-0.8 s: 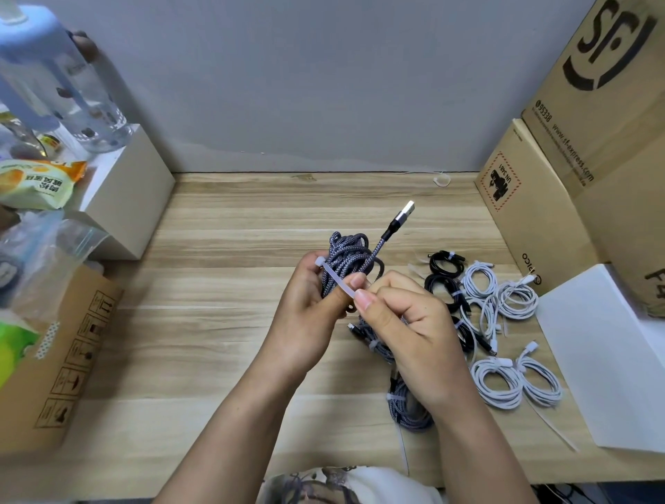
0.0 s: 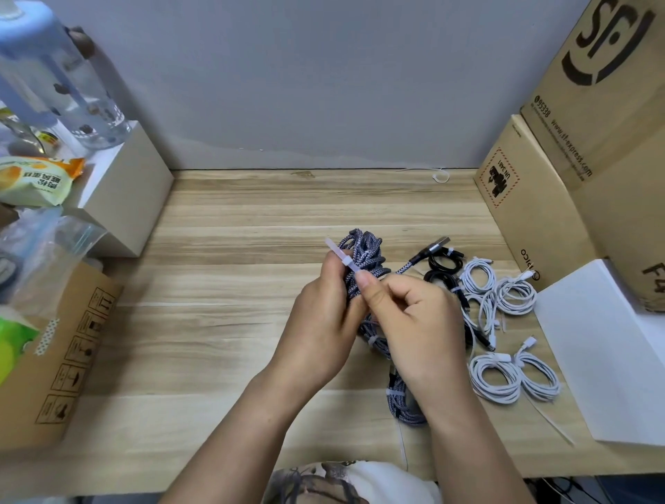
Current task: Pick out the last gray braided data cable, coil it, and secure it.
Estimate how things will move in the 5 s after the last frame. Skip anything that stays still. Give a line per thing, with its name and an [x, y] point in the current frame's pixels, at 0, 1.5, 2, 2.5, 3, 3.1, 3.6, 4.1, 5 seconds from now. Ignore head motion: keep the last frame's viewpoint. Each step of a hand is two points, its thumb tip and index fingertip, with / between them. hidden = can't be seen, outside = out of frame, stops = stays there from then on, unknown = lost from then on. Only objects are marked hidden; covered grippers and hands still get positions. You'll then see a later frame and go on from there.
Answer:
gray braided data cable: [361, 265] [370, 287] [373, 289] [389, 331] [383, 278] [383, 277] [382, 275] [371, 296] [378, 319]
translucent white cable tie: [348, 261] [384, 276] [398, 279] [450, 264] [395, 252] [396, 250] [393, 249] [383, 280] [392, 324]
left hand: [367, 284]/[363, 254] [396, 308]/[396, 287] [388, 280]/[382, 294] [406, 276]/[425, 305] [398, 258]/[394, 270] [399, 259]/[379, 282] [378, 265]/[403, 255] [378, 299]/[393, 292] [382, 340]/[408, 337]
right hand: [358, 272]/[375, 307] [439, 238]/[426, 252] [459, 240]/[451, 257] [435, 225]/[429, 241] [452, 206]/[442, 217] [456, 201]/[452, 214] [480, 201]/[475, 209] [409, 262]/[429, 244] [404, 316]/[423, 295]

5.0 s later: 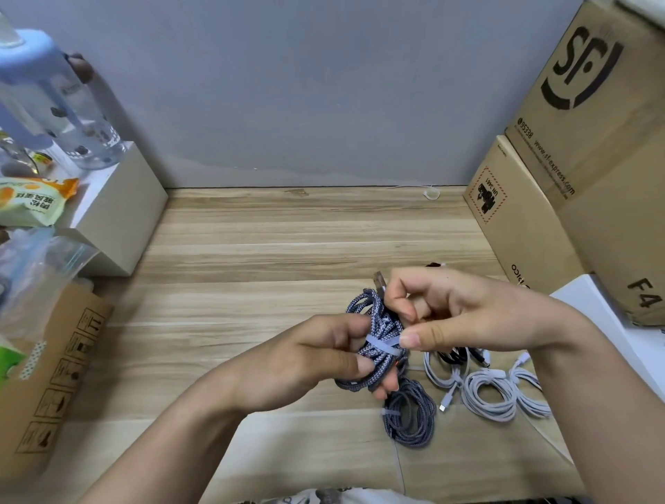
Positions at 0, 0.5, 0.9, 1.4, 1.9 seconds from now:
gray braided data cable: [370, 339] [343, 314] [343, 315] [356, 371] [368, 316]
translucent white cable tie: [383, 344] [355, 328] [340, 339] [322, 351] [379, 295]
left hand: [374, 360]/[400, 357] [360, 343]/[367, 344] [364, 352]/[366, 355] [376, 385]/[379, 401] [374, 316]/[345, 267]
right hand: [396, 336]/[414, 315] [357, 319]/[365, 315] [346, 329]/[351, 335] [319, 342]/[317, 329] [370, 306]/[371, 291]

